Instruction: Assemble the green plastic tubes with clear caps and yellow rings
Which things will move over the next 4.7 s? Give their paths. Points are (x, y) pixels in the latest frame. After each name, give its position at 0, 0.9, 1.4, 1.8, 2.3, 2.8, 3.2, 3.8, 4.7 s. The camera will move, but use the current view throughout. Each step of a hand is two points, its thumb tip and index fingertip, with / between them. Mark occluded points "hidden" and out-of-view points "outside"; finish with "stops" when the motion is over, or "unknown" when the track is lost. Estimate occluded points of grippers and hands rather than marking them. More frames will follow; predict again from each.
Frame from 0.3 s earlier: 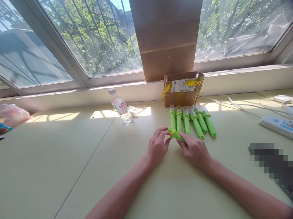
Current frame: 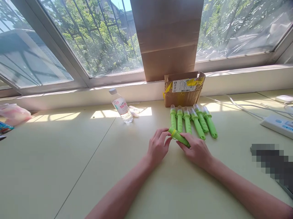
left hand: (170, 138)/(171, 136) (173, 139)/(171, 137) (172, 140)/(170, 140) (167, 135)/(167, 135) (157, 126)/(159, 129) (160, 127)/(161, 129) (160, 127)/(160, 129) (155, 126)/(156, 126) (153, 122)/(148, 116)

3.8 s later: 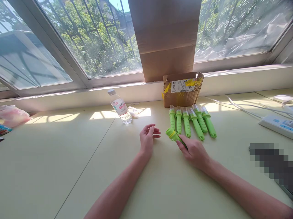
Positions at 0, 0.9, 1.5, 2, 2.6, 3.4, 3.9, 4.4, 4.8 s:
small white tube with red dot: (134, 114) (134, 114) hidden hidden (152, 120) (162, 126) (165, 126) (166, 125) (166, 127)
left hand: (155, 126)/(155, 126) (153, 123)/(147, 116) (148, 117)/(143, 115) (145, 121)/(146, 118) (149, 118)/(150, 116) (158, 121)/(159, 121) (161, 123)/(161, 121) (158, 119)/(160, 122) (151, 119)/(146, 114)

